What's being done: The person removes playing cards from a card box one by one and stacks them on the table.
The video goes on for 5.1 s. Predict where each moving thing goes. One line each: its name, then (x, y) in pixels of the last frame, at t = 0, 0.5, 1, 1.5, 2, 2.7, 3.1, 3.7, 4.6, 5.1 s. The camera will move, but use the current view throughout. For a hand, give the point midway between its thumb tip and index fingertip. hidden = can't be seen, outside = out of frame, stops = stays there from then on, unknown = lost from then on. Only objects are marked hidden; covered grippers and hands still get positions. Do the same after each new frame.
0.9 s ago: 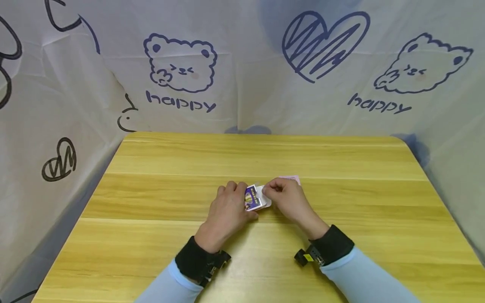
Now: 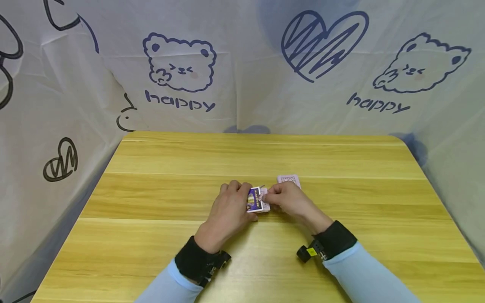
pink-backed playing card: (264, 197) (261, 189) (265, 186) (269, 183) (290, 180) (291, 186) (290, 188) (290, 188) (289, 182) (289, 179)
right hand: (263, 198) (264, 198) (269, 190) (273, 184) (292, 176) (293, 181) (293, 184) (293, 184) (265, 185) (259, 195)

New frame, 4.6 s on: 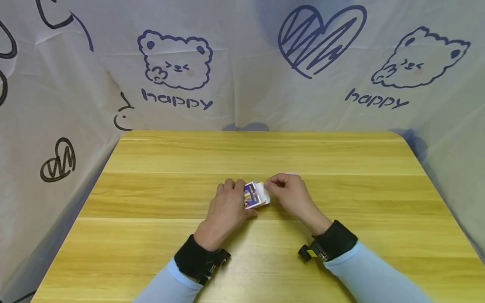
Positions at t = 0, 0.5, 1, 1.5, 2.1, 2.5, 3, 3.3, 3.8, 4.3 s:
pink-backed playing card: hidden hidden hidden (259, 186) (262, 186) (268, 180) (288, 179) (294, 181) (290, 184) (289, 186)
right hand: (263, 183) (257, 193) (260, 195) (262, 191) (263, 195) (272, 180) (290, 173) (295, 176) (292, 179) (292, 182)

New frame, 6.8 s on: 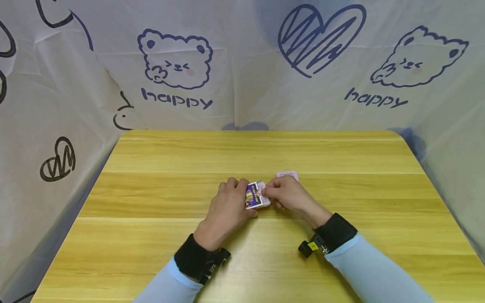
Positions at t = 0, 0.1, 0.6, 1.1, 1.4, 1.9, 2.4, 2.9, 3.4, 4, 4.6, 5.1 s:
pink-backed playing card: (263, 194) (262, 192) (259, 183) (262, 182) (275, 172) (292, 176) (290, 183) (289, 185) (289, 185) (290, 178) stops
right hand: (262, 193) (262, 191) (261, 188) (263, 184) (280, 173) (295, 172) (291, 178) (291, 182) (292, 182) (295, 171) (261, 181) (258, 192)

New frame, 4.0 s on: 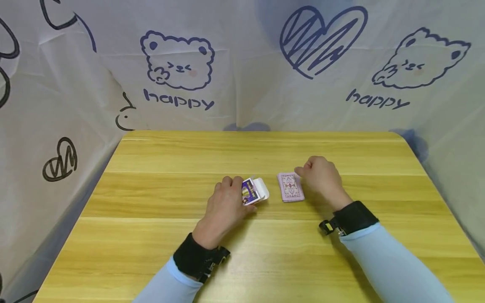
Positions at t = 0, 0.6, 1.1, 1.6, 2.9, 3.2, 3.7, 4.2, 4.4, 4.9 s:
pink-backed playing card: hidden hidden hidden (263, 193) (266, 184) (269, 181) (286, 173) (292, 182) stops
right hand: (296, 172) (262, 182) (260, 193) (262, 190) (263, 187) (266, 181) (287, 171) (294, 179) stops

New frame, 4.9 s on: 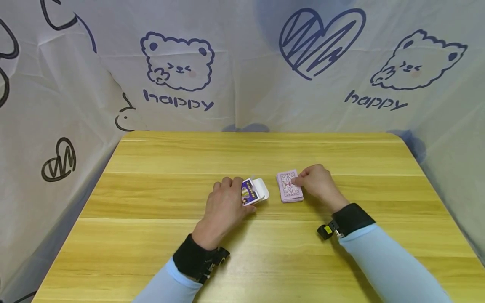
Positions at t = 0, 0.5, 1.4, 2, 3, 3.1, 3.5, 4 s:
pink-backed playing card: hidden hidden hidden hidden hidden hidden (263, 193) (262, 183)
right hand: (291, 181) (292, 183) (293, 172) (262, 187) (261, 197) (261, 197) (263, 191) (262, 192)

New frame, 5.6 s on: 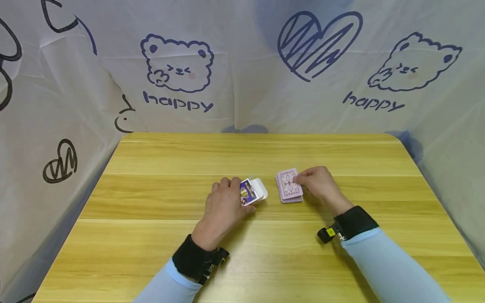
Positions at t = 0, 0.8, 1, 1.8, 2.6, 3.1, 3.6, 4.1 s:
pink-backed playing card: hidden hidden hidden hidden hidden hidden (263, 196) (260, 187)
right hand: (291, 179) (292, 183) (292, 184) (294, 176) (258, 190) (260, 196) (262, 195) (263, 191)

